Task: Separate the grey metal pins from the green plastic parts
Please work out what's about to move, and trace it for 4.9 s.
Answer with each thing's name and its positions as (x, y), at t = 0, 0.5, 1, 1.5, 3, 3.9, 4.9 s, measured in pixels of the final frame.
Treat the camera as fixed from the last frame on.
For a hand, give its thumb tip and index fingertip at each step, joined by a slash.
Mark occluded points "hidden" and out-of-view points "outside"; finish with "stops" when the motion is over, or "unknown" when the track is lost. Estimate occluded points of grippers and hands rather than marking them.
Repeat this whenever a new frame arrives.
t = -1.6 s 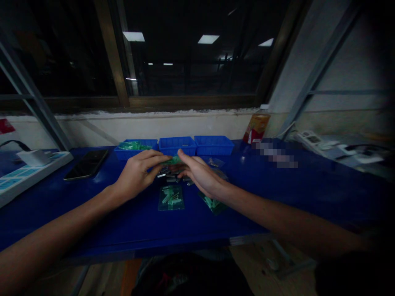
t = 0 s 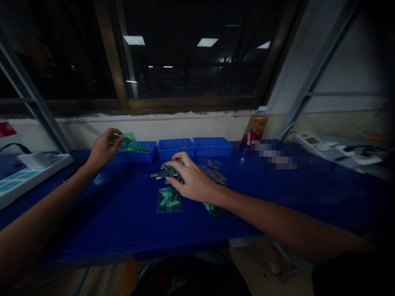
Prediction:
small clear bag of green plastic parts: (169, 200) (169, 200) (169, 199) (172, 176) (170, 164) (166, 164) (165, 169)
left hand: (124, 140)/(123, 134) (124, 148)/(126, 143) (124, 148)/(126, 146) (124, 150)/(127, 150) (167, 169)/(165, 167) (166, 168)/(162, 165) (159, 161)/(165, 173)
right hand: (170, 178)/(164, 163) (168, 186)/(162, 175) (168, 208)/(160, 187) (174, 180)/(164, 164) (178, 166)/(181, 170) (180, 164)/(178, 148) (176, 178)/(171, 185)

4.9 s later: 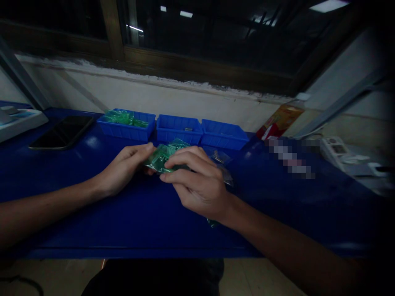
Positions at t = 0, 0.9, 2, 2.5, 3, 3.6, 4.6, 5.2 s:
small clear bag of green plastic parts: (160, 160) (169, 152) (167, 155) (162, 162) (172, 154) (164, 160) (171, 151) (162, 153)
left hand: (154, 145)/(160, 162) (159, 153)/(165, 161) (154, 160)/(164, 160) (155, 146)/(157, 166) (160, 166)/(162, 165) (153, 142)/(160, 164) (161, 161)/(164, 158) (155, 152)/(153, 149)
right hand: (173, 174)/(164, 183) (177, 155)/(170, 158) (175, 148)/(172, 162) (181, 162)/(159, 158) (187, 140)/(180, 164) (175, 163)/(157, 157) (177, 154)/(169, 157) (167, 167)/(165, 159)

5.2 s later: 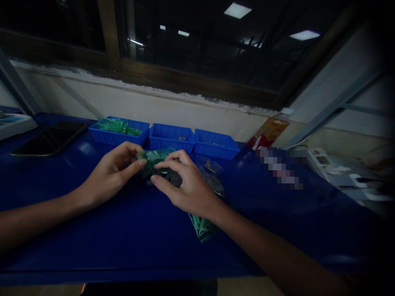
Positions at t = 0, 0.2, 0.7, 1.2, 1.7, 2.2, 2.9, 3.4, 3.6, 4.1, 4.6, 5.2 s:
small clear bag of green plastic parts: (152, 162) (157, 166) (150, 165) (156, 162) (153, 168) (146, 174) (160, 161) (145, 158) (158, 168) (160, 160) (148, 158) (162, 160)
left hand: (145, 161)/(144, 158) (145, 175)/(151, 175) (134, 146)/(151, 176) (147, 170)/(152, 162) (138, 152)/(150, 179) (147, 160)/(145, 171) (153, 178)/(160, 174) (146, 159)/(148, 164) (144, 171)/(159, 165) (152, 174)/(160, 174) (147, 163)/(146, 164) (151, 173)/(157, 168)
right hand: (156, 177)/(155, 169) (165, 156)/(160, 177) (169, 171)/(154, 164) (162, 165)/(160, 180) (162, 176)/(151, 165) (157, 185)/(166, 192) (166, 165)/(160, 171) (154, 179)/(151, 171) (172, 153)/(160, 186) (172, 160)/(164, 159) (166, 171)/(156, 164) (168, 163)/(168, 175)

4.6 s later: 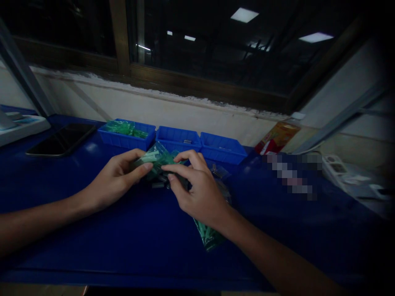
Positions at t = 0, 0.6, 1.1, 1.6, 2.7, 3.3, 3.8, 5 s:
small clear bag of green plastic parts: (154, 161) (168, 164) (158, 174) (160, 172) (157, 171) (160, 173) (160, 167) (156, 169)
left hand: (153, 166)/(152, 167) (156, 176)/(163, 172) (157, 167)/(154, 174) (151, 179)/(159, 173) (145, 151)/(156, 187) (151, 176)/(160, 172) (152, 162)/(160, 182) (143, 152)/(158, 174)
right hand: (171, 175)/(162, 167) (174, 167)/(174, 179) (174, 180)/(153, 174) (174, 162)/(163, 188) (174, 179)/(154, 169) (169, 168)/(167, 190) (172, 174)/(158, 165) (172, 177)/(156, 165)

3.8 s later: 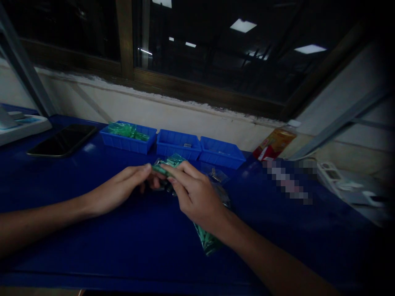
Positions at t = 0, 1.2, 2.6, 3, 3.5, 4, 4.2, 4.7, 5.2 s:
small clear bag of green plastic parts: (162, 170) (158, 173) (161, 179) (163, 168) (162, 166) (159, 163) (164, 177) (160, 168) (163, 165)
left hand: (154, 166)/(161, 185) (146, 155)/(159, 178) (157, 167)/(156, 175) (151, 173)/(157, 170) (153, 159)/(159, 180) (154, 170)/(154, 166) (150, 178)/(162, 178) (152, 158)/(160, 176) (152, 172)/(155, 168)
right hand: (174, 178)/(160, 169) (174, 181)/(158, 168) (177, 183)/(155, 170) (172, 170)/(168, 182) (177, 178)/(166, 167) (168, 178)/(162, 172) (177, 163)/(175, 183) (175, 178)/(163, 163) (169, 177)/(164, 180)

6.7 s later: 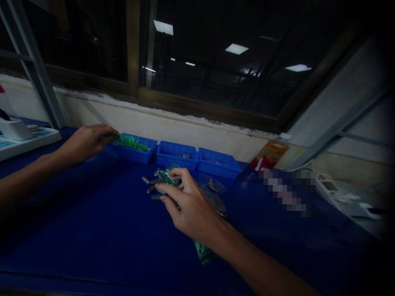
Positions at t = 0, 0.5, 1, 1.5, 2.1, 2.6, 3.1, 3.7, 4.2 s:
left hand: (112, 137)/(121, 137) (119, 141)/(119, 141) (125, 149)/(124, 146) (156, 200)/(162, 188) (157, 189)/(153, 197) (155, 193)/(161, 187) (152, 188)/(153, 191) (155, 190)/(159, 185) (156, 187)/(161, 177)
right hand: (165, 197)/(156, 187) (163, 197)/(157, 185) (163, 202)/(160, 191) (164, 192)/(165, 191) (161, 196)/(160, 192) (167, 185)/(165, 197) (160, 193)/(159, 192) (163, 189)/(163, 196) (164, 186)/(162, 188)

